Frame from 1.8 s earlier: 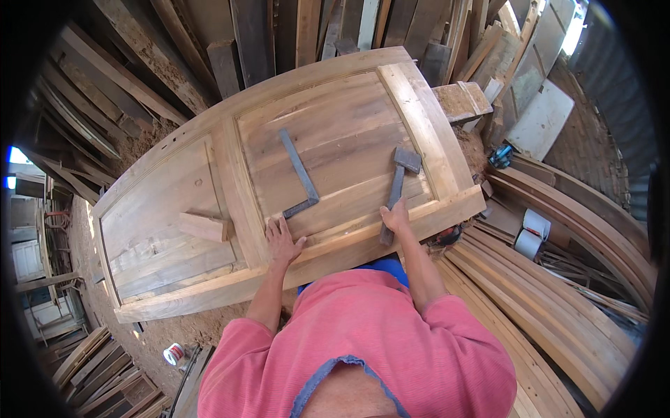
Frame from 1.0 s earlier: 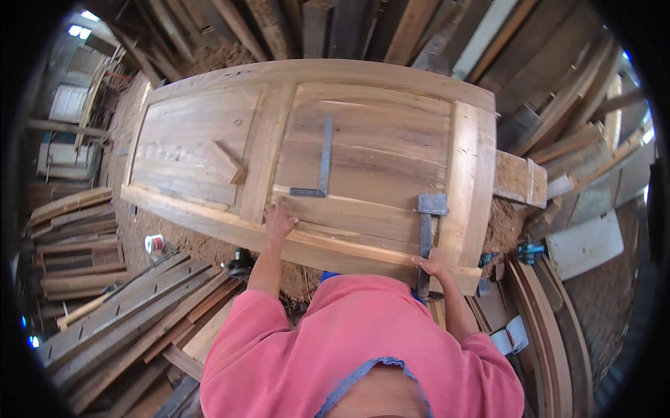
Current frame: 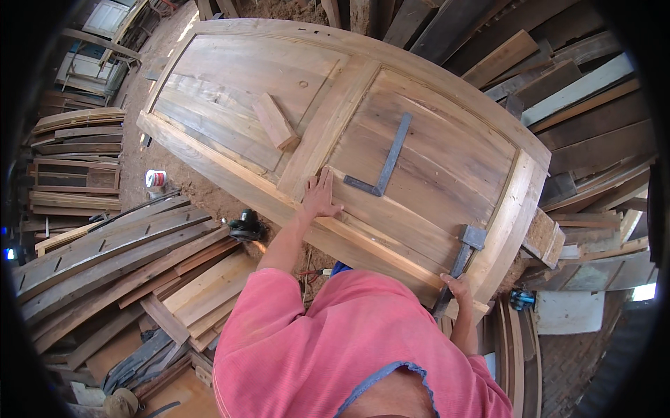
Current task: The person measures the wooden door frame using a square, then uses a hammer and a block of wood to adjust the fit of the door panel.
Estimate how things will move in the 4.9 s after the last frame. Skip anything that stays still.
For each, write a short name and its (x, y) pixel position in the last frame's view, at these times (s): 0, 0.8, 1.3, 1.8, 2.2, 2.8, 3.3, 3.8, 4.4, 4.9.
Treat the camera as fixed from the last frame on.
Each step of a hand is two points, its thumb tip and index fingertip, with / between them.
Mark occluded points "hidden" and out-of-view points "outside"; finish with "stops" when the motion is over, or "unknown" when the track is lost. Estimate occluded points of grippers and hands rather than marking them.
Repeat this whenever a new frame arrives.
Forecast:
metal hammer with a block head: (462, 261) (457, 257) (410, 210) (365, 183) (365, 186) (354, 180) (373, 186) (317, 122) (314, 133) (314, 133)
L-shaped metal try square: (388, 167) (387, 168) (305, 117) (230, 143) (241, 131) (227, 124) stops
short wooden block: (275, 121) (275, 121) (275, 121) (275, 121) (275, 121) (271, 108) stops
left hand: (337, 202)/(328, 170) (364, 198)/(367, 183) (321, 163)/(318, 148) (251, 162)/(247, 154) (281, 133)/(252, 128) (269, 140)/(248, 126) (313, 183)/(294, 161) (315, 181)/(295, 159) (314, 179)/(296, 157) (387, 215)/(391, 210)
right hand: (442, 274)/(446, 283) (440, 270)/(438, 273) (395, 227)/(398, 236) (353, 208)/(365, 209) (377, 218)/(386, 224) (336, 212)/(361, 204) (368, 216)/(379, 207) (324, 150)/(333, 144) (352, 155)/(358, 144) (393, 229)/(406, 202)

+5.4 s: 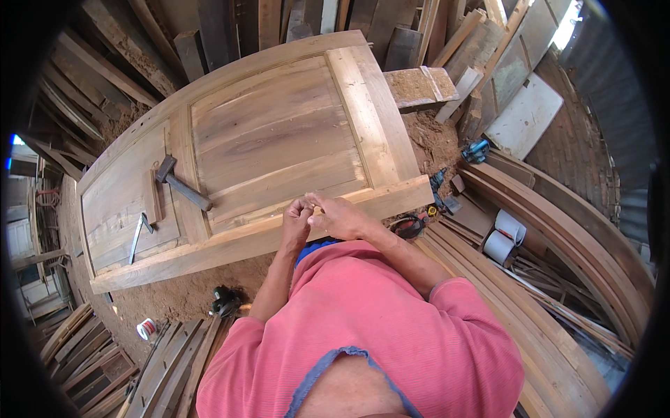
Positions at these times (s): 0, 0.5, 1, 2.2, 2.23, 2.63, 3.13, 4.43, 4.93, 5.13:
left hand: (310, 204)/(310, 210) (335, 200)/(334, 193) (333, 219)/(337, 202) (324, 227)/(335, 202) (325, 227)/(336, 202) (324, 228)/(335, 202) (320, 229)/(330, 203) (322, 218)/(334, 193) (372, 207)/(382, 184) (369, 209)/(381, 187)
right hand: (311, 219)/(313, 196) (441, 192)/(419, 181) outside/(298, 417) (332, 407)/(313, 350) (336, 409)/(318, 354) (332, 409)/(316, 358) unknown

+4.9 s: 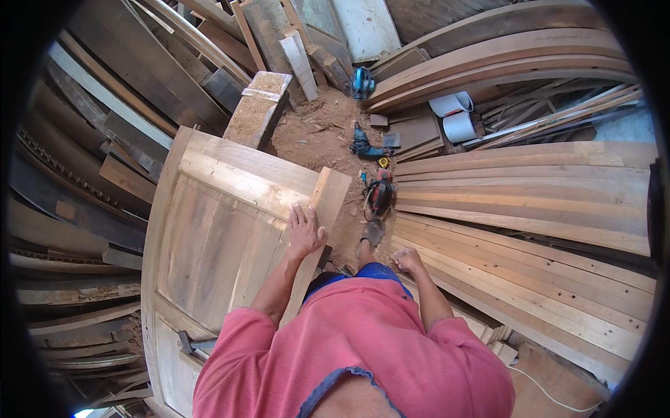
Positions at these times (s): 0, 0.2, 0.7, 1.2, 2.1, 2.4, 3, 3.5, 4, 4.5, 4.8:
left hand: (321, 229)/(310, 206) (322, 232)/(313, 208) (331, 223)/(309, 204) (336, 232)/(310, 203) (326, 230)/(310, 200) (327, 231)/(311, 198) (326, 235)/(304, 197) (321, 231)/(301, 197) (305, 245)/(296, 221) (287, 244)/(278, 221) (275, 246)/(265, 224)
right hand: (397, 256)/(394, 259) (417, 254)/(414, 255) (406, 214)/(404, 216) (405, 215)/(410, 217) (391, 270)/(393, 276) (397, 317)/(394, 319) (374, 348)/(373, 348) (360, 360)/(359, 359) (377, 348)/(376, 347) (382, 323)/(389, 320) (386, 312)/(389, 311)

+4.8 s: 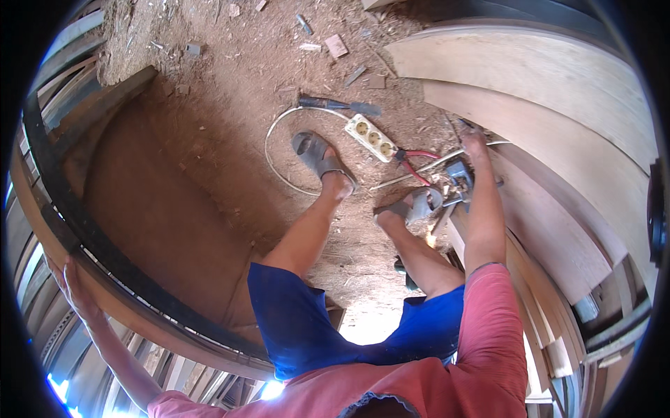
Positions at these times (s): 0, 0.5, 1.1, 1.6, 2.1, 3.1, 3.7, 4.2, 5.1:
L-shaped metal try square: (278, 369) (278, 369) (278, 369) (278, 369) (278, 369) (240, 385) (20, 207) (27, 139) hidden
dark marking pencil: (467, 125) hidden hidden (433, 199) (452, 191) (67, 247) hidden hidden hidden
left hand: (66, 259)/(53, 243) (92, 241)/(62, 232) (142, 265)/(95, 256) (254, 355)/(223, 338) (260, 345)/(261, 342) (238, 363)/(242, 361) (37, 203)/(51, 196) unknown
right hand: (462, 130)/(469, 125) (433, 175)/(431, 164) (363, 231)/(367, 227) (444, 220)/(433, 202) (465, 213)/(467, 213) (95, 269)/(102, 267) (27, 189)/(32, 181) (56, 86)/(63, 78) unknown

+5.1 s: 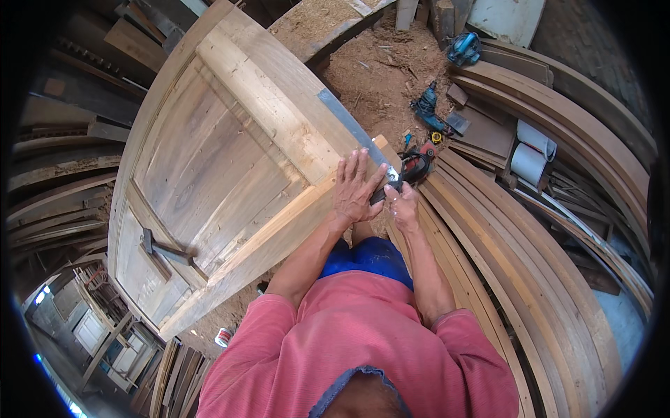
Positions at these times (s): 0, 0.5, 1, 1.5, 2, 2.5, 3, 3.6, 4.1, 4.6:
L-shaped metal try square: (359, 134) (358, 133) (355, 130) (358, 132) (358, 133) (411, 144) (233, 239) (165, 320) (154, 324) (145, 336)
dark marking pencil: (401, 182) (429, 168) (402, 157) (419, 174) (421, 179) hidden hidden hidden hidden hidden
left hand: (380, 202)/(386, 165) (380, 204)/(387, 165) (380, 203)/(387, 164) (381, 203)/(388, 165) (380, 204)/(387, 165) (339, 217)/(316, 186) (293, 254)/(275, 236) (258, 327)/(259, 325) (245, 321)/(247, 320) (233, 334)/(237, 333)
right hand: (387, 187)/(386, 181) (421, 173)/(415, 174) (391, 152)/(391, 144) (412, 175)/(409, 171) (411, 180)/(408, 177) (428, 178)/(418, 180) (292, 154)/(304, 143) (188, 299)/(184, 286) (173, 308)/(167, 300) (150, 325)/(150, 320)

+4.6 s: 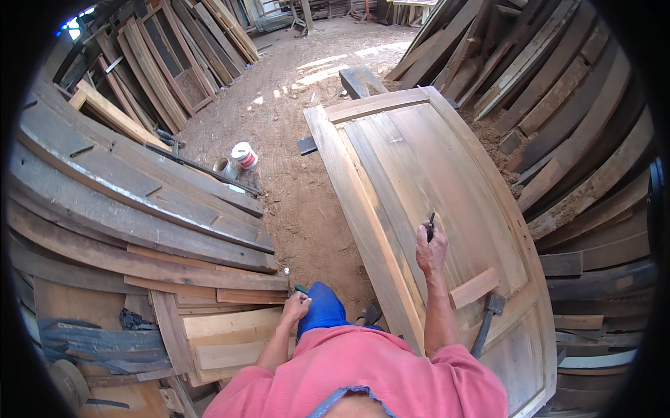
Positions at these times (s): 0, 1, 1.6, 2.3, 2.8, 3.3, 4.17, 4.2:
L-shaped metal try square: (430, 226) (315, 101) (286, 74) (325, 62) (349, 51) (366, 38) (408, 60) (408, 61)
left hand: (310, 299)/(306, 299) (265, 179)/(264, 179) (248, 155)/(246, 159) (269, 114)/(269, 117) (296, 88)/(295, 92) (328, 67)/(325, 70) (393, 71)/(394, 74) (395, 72)/(397, 76)
right hand: (422, 226)/(425, 226) (308, 104)/(313, 108) (281, 75)/(286, 78) (318, 62)/(322, 66) (342, 50)/(345, 54) (361, 37)/(363, 41) (412, 58)/(411, 62) (413, 59)/(412, 63)

